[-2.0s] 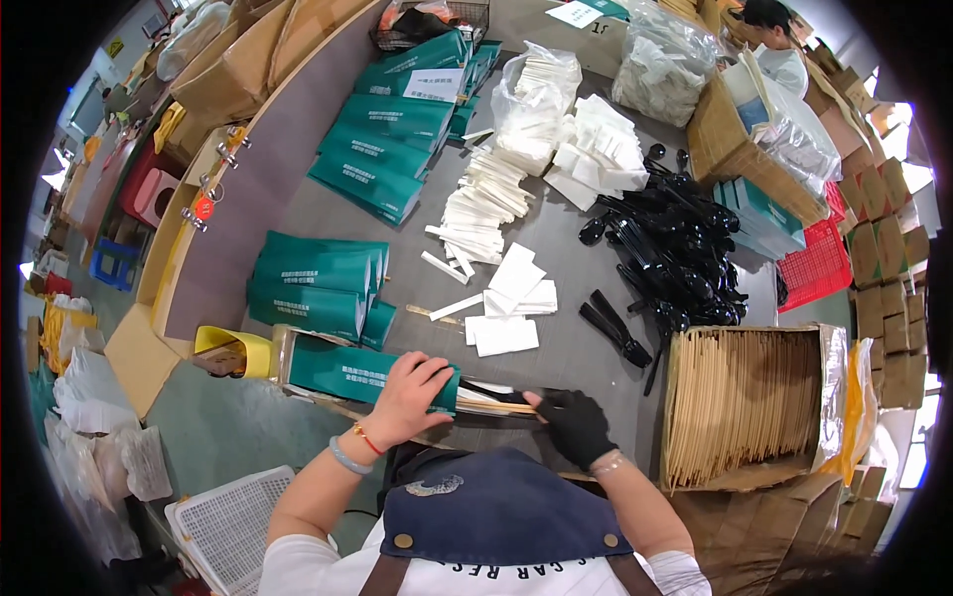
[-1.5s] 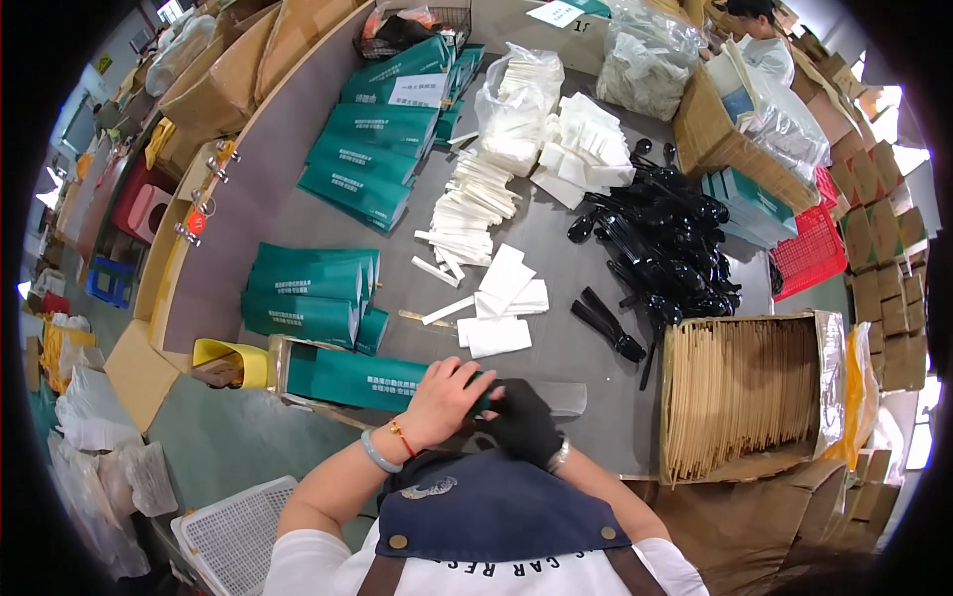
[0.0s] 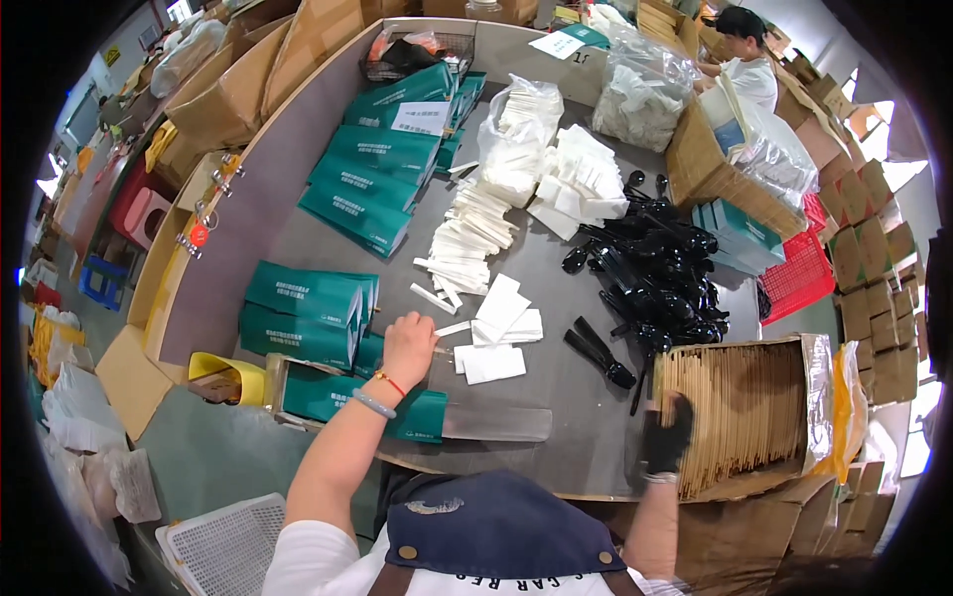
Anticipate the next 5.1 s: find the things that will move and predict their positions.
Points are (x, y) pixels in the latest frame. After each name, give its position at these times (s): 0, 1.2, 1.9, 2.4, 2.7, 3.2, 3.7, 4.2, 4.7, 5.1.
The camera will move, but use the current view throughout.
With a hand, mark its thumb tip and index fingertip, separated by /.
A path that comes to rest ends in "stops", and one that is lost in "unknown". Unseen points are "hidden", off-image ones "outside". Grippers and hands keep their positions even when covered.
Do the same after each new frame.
metal filling scoop: (496, 425) (496, 425) (496, 425) (496, 425) (505, 423) (519, 412) (490, 409) (530, 419) stops
green paper pouch: (360, 405) (360, 405) (364, 403) (397, 408) (395, 409) (307, 294) stops
wooden chopsticks: hidden (599, 320) (493, 436) (497, 433) hidden hidden hidden hidden hidden hidden
black plastic spoon: (597, 358) (597, 353) (493, 420) (491, 417) hidden hidden hidden hidden hidden hidden
white napkin and toothpick packet: hidden (499, 425) (477, 422) hidden hidden hidden hidden hidden hidden hidden
left hand: (438, 340)/(431, 331) (471, 436)/(479, 430) (437, 447)/(445, 405) (466, 445)/(484, 402) (467, 434)/(485, 423) (434, 409)/(420, 367) (449, 419)/(417, 368) (432, 327)/(429, 325) (445, 329)/(438, 327) (493, 320)/(486, 293)
right hand: (652, 413)/(671, 400) (613, 356)/(618, 355) (541, 442)/(533, 422) (508, 439)/(515, 433) (505, 444)/(515, 407) (534, 442)/(551, 405) (480, 447)/(493, 405) (667, 415)/(683, 405) (708, 446)/(712, 445) (682, 431)/(679, 425)

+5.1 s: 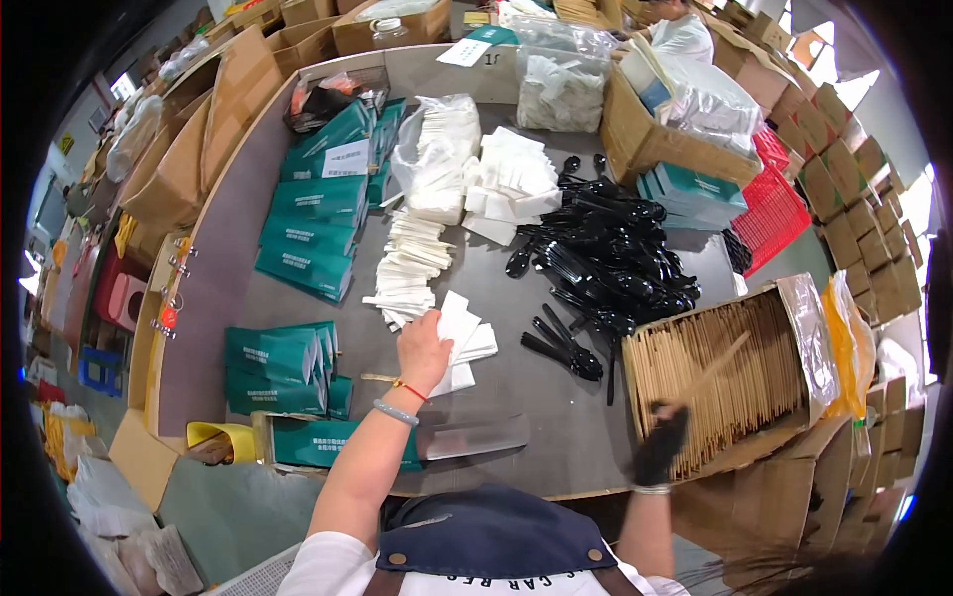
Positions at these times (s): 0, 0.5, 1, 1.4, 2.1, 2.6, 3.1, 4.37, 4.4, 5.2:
green paper pouch: (340, 444) (340, 444) (340, 444) (342, 444) (372, 442) (312, 393) (270, 383) stops
wooden chopsticks: (709, 372) (549, 310) (486, 395) (466, 436) (473, 446) hidden hidden hidden hidden hidden
black plastic spoon: (555, 353) (545, 347) (508, 390) (473, 427) (466, 430) hidden hidden hidden hidden hidden
white napkin and toothpick packet: (451, 316) (470, 342) (473, 437) (454, 446) hidden hidden hidden hidden hidden hidden
bunch of white toothpick packets: hidden hidden hidden hidden hidden hidden (408, 312) (409, 337) stops
left hand: (450, 342)/(438, 317) (454, 360)/(458, 338) (448, 462)/(458, 441) (419, 473)/(419, 436) (449, 461)/(454, 417) (371, 410)/(384, 399) (427, 445)/(387, 404) (430, 363)/(429, 356) (441, 365)/(440, 356) (457, 382)/(452, 367)
right hand: (665, 410)/(663, 405) (569, 345)/(578, 344) (533, 401)/(533, 396) (512, 441)/(502, 421) (474, 450)/(480, 438) (517, 442)/(532, 404) (512, 460)/(519, 421) (704, 418)/(711, 417) (705, 417)/(710, 416) (702, 410)/(714, 405)

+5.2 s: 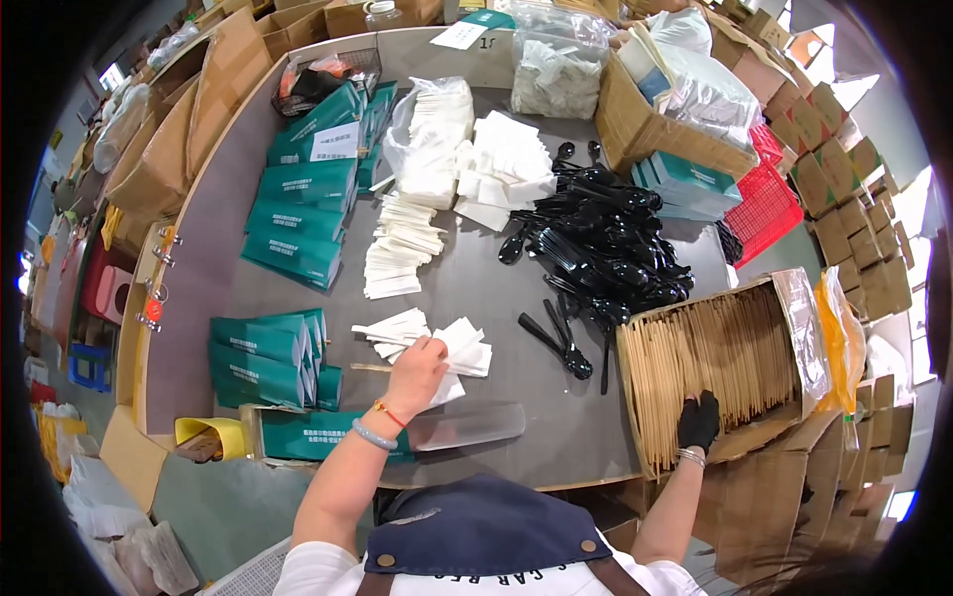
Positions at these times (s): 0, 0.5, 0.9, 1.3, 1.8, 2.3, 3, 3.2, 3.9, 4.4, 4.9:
metal filling scoop: (468, 426) (468, 426) (468, 426) (468, 426) (468, 426) (468, 426) (468, 426) (468, 426) (496, 410) stops
green paper pouch: (331, 437) (331, 437) (331, 437) (331, 437) (331, 437) (332, 434) (349, 435) (354, 434) (278, 382) (269, 309) (293, 210)
stack of green pouches: (270, 361) (270, 361) (270, 361) (270, 361) (270, 361) (270, 361) (270, 361) (270, 361) (270, 361) (274, 303) (299, 201)
wooden chopsticks: hidden (594, 322) (578, 332) (561, 302) (464, 411) (464, 435) (458, 435) (476, 431) hidden hidden hidden
black plastic spoon: (551, 343) (551, 343) (551, 343) (548, 325) (455, 421) (464, 423) (455, 421) (454, 421) hidden hidden hidden
white napkin and toothpick packet: (456, 337) (471, 427) (470, 426) (471, 428) (460, 436) (448, 432) hidden hidden hidden hidden hidden
left hand: (447, 370)/(443, 354) (444, 440)/(445, 432) (445, 439)/(446, 435) (446, 447)/(450, 439) (434, 469)/(441, 446) (408, 462)/(404, 419) (427, 459)/(421, 417) (433, 456)/(435, 412) (334, 405)/(345, 383) (331, 341)/(284, 280) (346, 234)/(312, 180)
right hand: (693, 398)/(705, 393) (603, 362)/(612, 346) (582, 368)/(589, 354) (560, 338)/(570, 336) (488, 417)/(492, 410) (518, 436)/(500, 417) (485, 437)/(478, 429) (501, 435)/(501, 426) (528, 434)/(540, 398) (522, 438)/(540, 405) (530, 434)/(534, 424)

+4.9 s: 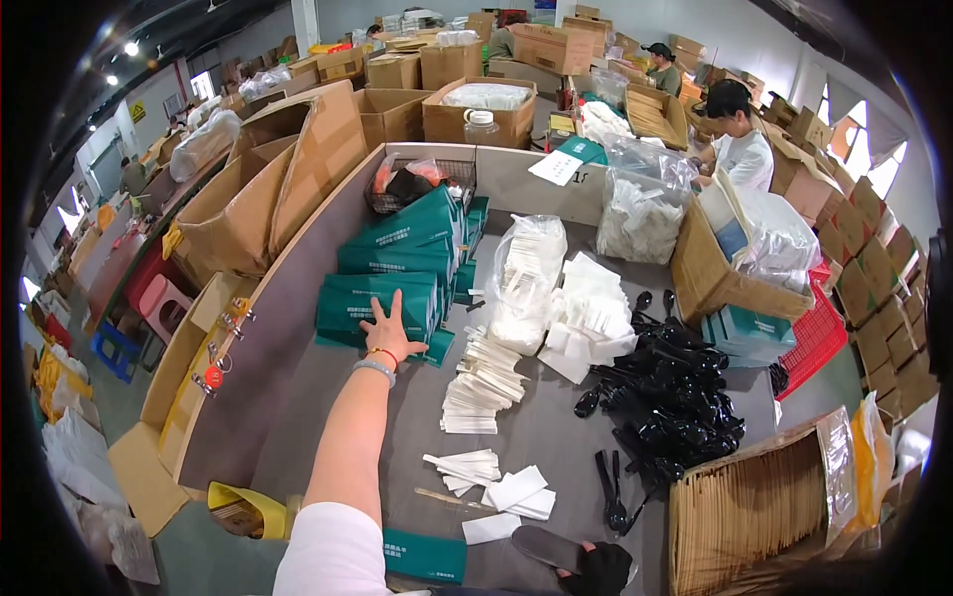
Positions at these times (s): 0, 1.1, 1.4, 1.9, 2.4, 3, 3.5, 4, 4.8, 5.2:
metal filling scoop: (554, 550) (511, 560) (497, 561) (517, 559) (517, 559) (517, 559) (517, 559) (517, 559) (532, 563) (533, 568)
green paper pouch: (375, 313) (349, 389) stops
green paper pouch: (410, 554) (380, 541) (385, 542) (385, 542) (385, 542) (385, 542) (385, 542) (394, 544) (395, 536) (332, 452)
stack of green pouches: (384, 308) (370, 371) stops
wooden chopsticks: hidden hidden hidden hidden (775, 482) (604, 451) (477, 559) (507, 560) hidden hidden
black plastic spoon: hidden (617, 484) (617, 484) (617, 484) (617, 484) (611, 480) (501, 549) (508, 551) hidden hidden
white napkin and toothpick packet: hidden hidden hidden hidden (517, 471) (520, 544) (499, 558) (494, 556) hidden hidden
left hand: (425, 350)/(399, 288) (466, 555)/(426, 511) (458, 504)/(449, 476) (438, 469)/(438, 462) (499, 491)/(491, 475) (498, 551)/(497, 536) (476, 585)/(494, 565) (467, 576)/(470, 540) (465, 558)/(482, 548) (461, 554)/(438, 514)
right hand: (572, 566)/(578, 558) (517, 585)/(528, 550) (517, 560)/(531, 529) (734, 542)/(739, 538) (739, 541)/(741, 532) (618, 483)/(625, 483) (531, 564)/(532, 551) (544, 566)/(534, 553) (546, 572)/(559, 539) (550, 577)/(568, 545)

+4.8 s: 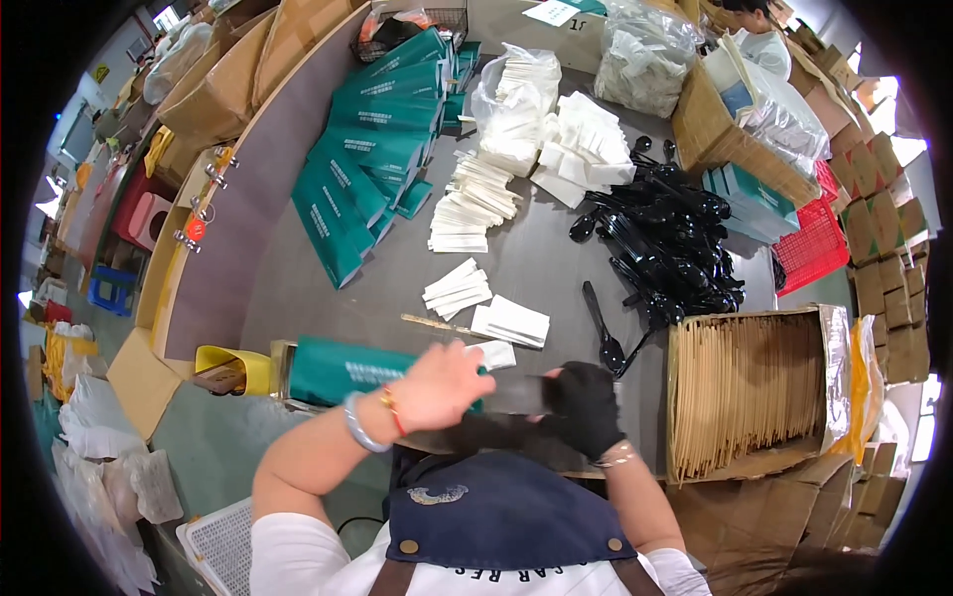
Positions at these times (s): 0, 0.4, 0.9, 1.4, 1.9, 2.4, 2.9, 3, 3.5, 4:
metal filling scoop: (524, 395) (525, 394) (493, 395) (537, 395) (537, 395) (537, 395) (537, 395) (537, 395) (537, 395) (509, 392)
green paper pouch: (380, 375) (321, 288) stops
green paper pouch: hidden (366, 384) (372, 382) (371, 384) (371, 384) (371, 384) (371, 384) (371, 384) (395, 387) (403, 388)
wooden chopsticks: hidden hidden hidden hidden (782, 372) (583, 290) (494, 374) (472, 384) (493, 401) hidden
black plastic spoon: (602, 325) (602, 325) (602, 325) (602, 325) (602, 325) hidden hidden hidden (494, 387) hidden
white napkin and toothpick packet: hidden hidden hidden hidden (509, 315) (516, 323) (504, 396) (500, 400) hidden hidden
left hand: (454, 399)/(472, 386) (451, 398)/(425, 350) (458, 379)/(437, 332) (452, 309)/(447, 307) (493, 327)/(496, 307) (500, 328)/(499, 310) (482, 422)/(492, 406) (475, 429)/(487, 411) (469, 422)/(475, 377) (476, 405)/(499, 391)
right hand: (540, 419)/(553, 379) (544, 425)/(563, 387) (483, 417)/(495, 375) (732, 417)/(738, 416) (751, 420)/(747, 419) (602, 332)/(614, 330) (557, 383)/(559, 374) (531, 395)/(532, 380) (518, 411)/(508, 398) (512, 414)/(523, 382)

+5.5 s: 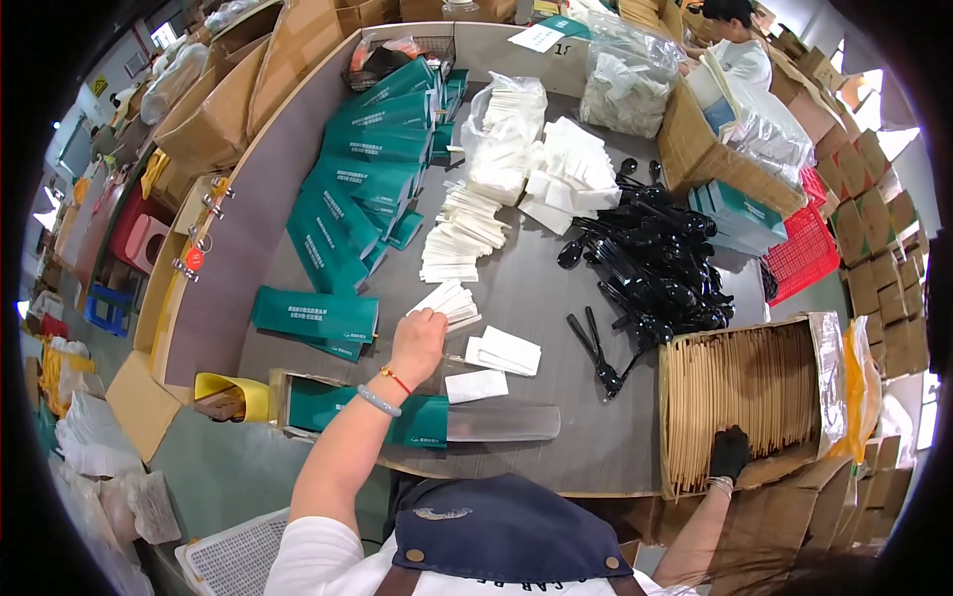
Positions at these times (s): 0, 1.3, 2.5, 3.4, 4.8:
green paper pouch: (366, 413) (366, 413) (400, 417) (305, 341) (305, 341)
wooden chopsticks: hidden (578, 318) (492, 435) hidden hidden
left hand: (449, 332)/(446, 330) (468, 439)/(474, 434) (473, 442)/(486, 402) (448, 424)/(414, 378) (487, 357)/(486, 343)
right hand: (723, 431)/(731, 426) (594, 357)/(602, 357) (497, 436)/(504, 421) (537, 449)/(550, 409) (716, 411)/(717, 403)

